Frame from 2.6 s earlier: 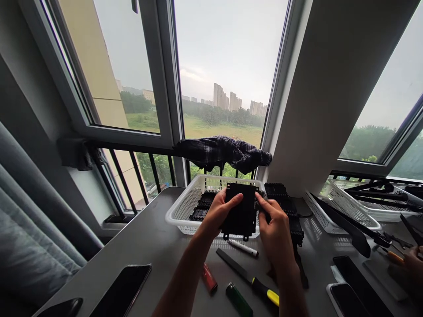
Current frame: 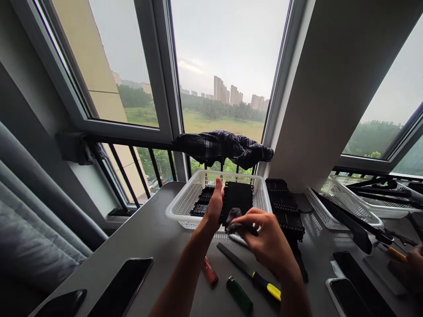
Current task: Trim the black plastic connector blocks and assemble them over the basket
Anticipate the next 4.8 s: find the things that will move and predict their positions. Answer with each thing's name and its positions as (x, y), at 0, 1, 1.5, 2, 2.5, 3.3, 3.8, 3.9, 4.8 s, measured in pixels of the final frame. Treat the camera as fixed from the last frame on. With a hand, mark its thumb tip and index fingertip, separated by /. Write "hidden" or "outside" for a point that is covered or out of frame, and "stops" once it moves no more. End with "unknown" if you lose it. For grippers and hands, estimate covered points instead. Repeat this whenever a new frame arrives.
black plastic connector block: (237, 202) (242, 184) (248, 207) (243, 206) (230, 190) (247, 264) (228, 219) (227, 203) (236, 187)
grey wiping cloth: (236, 220) (264, 198) (269, 191) (267, 202) (269, 240) (227, 305) stops
white marker pen: (238, 240) (238, 240) (238, 240) (238, 240) (238, 240) (238, 240) (249, 248) (243, 244) (284, 206)
left hand: (223, 175)/(242, 186) (242, 189)/(237, 179) (253, 208)/(252, 192) (249, 198)/(248, 191) (233, 192)/(227, 181) (229, 264)/(229, 239) (223, 233)/(223, 227) (224, 218)/(223, 212) (227, 196)/(230, 191)
right hand: (240, 226)/(229, 222) (263, 199)/(264, 196) (271, 198)/(275, 182) (265, 203)/(261, 187) (265, 227)/(255, 236) (261, 285)/(257, 272) (259, 251)/(255, 246) (252, 250)/(249, 245) (284, 211)/(280, 196)

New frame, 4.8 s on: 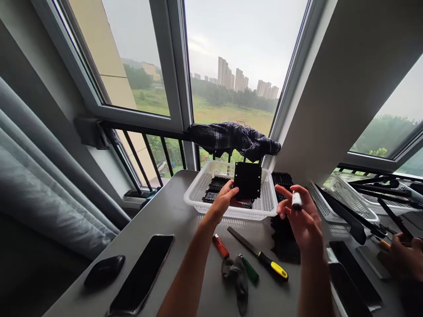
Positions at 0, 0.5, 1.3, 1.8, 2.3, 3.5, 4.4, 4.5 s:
black plastic connector block: (248, 180) (257, 183) (260, 185) (260, 187) (260, 187) (253, 180) (241, 187) (244, 194)
white marker pen: (296, 202) (284, 195) (279, 200) (281, 205) (279, 202) (293, 195) (252, 239) (252, 243)
left hand: (241, 188)/(242, 183) (251, 191)/(252, 184) (253, 194)/(254, 187) (254, 192)/(253, 188) (255, 193)/(253, 188) (243, 185)/(241, 183) (229, 181)/(223, 191) (231, 183)/(226, 192)
right hand: (296, 206)/(290, 191) (274, 194)/(270, 200) (272, 195)/(274, 207) (271, 199)/(270, 198) (269, 196)/(267, 197) (287, 197)/(286, 188) (253, 238)/(246, 235) (252, 230)/(246, 228)

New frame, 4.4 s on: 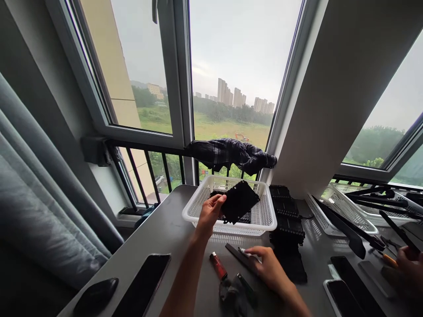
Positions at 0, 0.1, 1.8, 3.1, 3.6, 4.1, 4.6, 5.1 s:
black plastic connector block: (239, 202) (242, 208) (221, 198) (241, 201) stops
black plastic connector block: (293, 267) (293, 267) (293, 267) (293, 267) (293, 267) (288, 264) (290, 267) (288, 242)
right hand: (252, 255)/(245, 252) (250, 246)/(245, 244) (226, 192)/(227, 190) unknown

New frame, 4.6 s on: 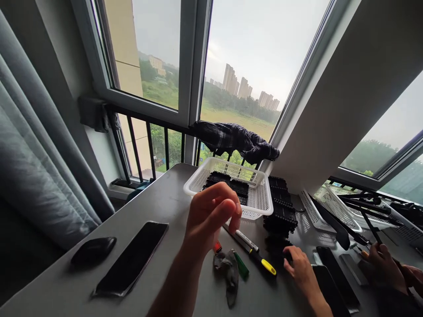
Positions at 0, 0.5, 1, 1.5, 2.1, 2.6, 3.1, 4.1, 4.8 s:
black plastic connector block: (278, 249) (287, 221) (258, 188) (252, 191) (249, 184) (250, 182) (251, 178) (253, 176) (256, 181)
green lighter: (241, 265) (241, 265) (241, 265) (236, 260) (240, 255) (263, 249) (297, 190) (288, 187) (278, 186)
left hand: (232, 204)/(235, 218) (267, 209)/(264, 203) (240, 190)/(242, 179) (233, 189)/(237, 179) (234, 186)/(236, 176) (237, 183)/(237, 173) (240, 179)/(235, 170) (244, 174)/(238, 166) (245, 181)/(244, 171)
right hand: (285, 258)/(282, 254) (292, 245)/(290, 238) (268, 236)/(267, 224) (240, 280)/(230, 266) (247, 270)/(242, 253) (261, 251)/(257, 248) (302, 188)/(287, 193) (281, 182)/(283, 183) (272, 181)/(267, 179)

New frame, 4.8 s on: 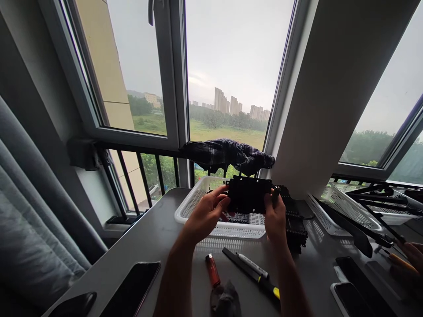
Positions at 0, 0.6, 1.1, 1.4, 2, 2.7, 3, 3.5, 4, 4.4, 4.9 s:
black plastic connector block: (249, 195) (251, 198) (250, 192) (245, 195) (256, 198) (261, 201) (260, 201) (251, 198) (246, 196) (251, 198) (260, 199)
green lighter: (275, 196) (276, 194) (278, 199) (279, 204) (250, 216) (247, 210) (249, 208) (256, 207) (267, 204) (262, 205) (248, 209)
left hand: (234, 199)/(235, 187) (238, 202)/(239, 193) (237, 198)/(238, 192) (232, 196)/(232, 188) (240, 202)/(240, 193) (244, 208)/(246, 200) (243, 208)/(246, 200) (233, 204)/(234, 193) (228, 202)/(227, 192) (234, 203)/(233, 193) (246, 206)/(246, 198)
right hand: (266, 192)/(262, 191) (273, 193)/(275, 188) unknown

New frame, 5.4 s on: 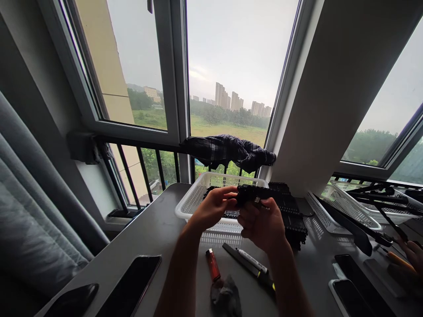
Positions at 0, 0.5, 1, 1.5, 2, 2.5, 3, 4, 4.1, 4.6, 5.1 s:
black plastic connector block: (257, 195) (248, 193) (244, 184) (250, 174) (251, 186) (254, 196) (256, 197) (251, 198) (252, 199) (251, 193) (253, 192)
green lighter: (257, 203) (268, 200) (272, 196) (273, 197) (271, 198) (280, 199) (283, 198) hidden hidden (260, 202) (255, 197)
left hand: (242, 202)/(242, 193) (231, 198)/(230, 188) (229, 192)/(225, 179) (238, 187)/(232, 173) (247, 201)/(238, 174) (249, 197)/(239, 191) (247, 191)/(240, 196) (247, 198)/(247, 200) (246, 201)/(247, 198) (244, 200)/(245, 187) (245, 199)/(248, 186)
right hand: (262, 201)/(260, 214) (271, 198)/(270, 211) (276, 191)/(271, 206) (280, 187)/(266, 200) (279, 187)/(264, 203) (292, 188)/(274, 201) (294, 188)/(278, 201) (276, 187)/(267, 201) (275, 187)/(267, 201) (265, 191)/(256, 207) (253, 195)/(248, 202)

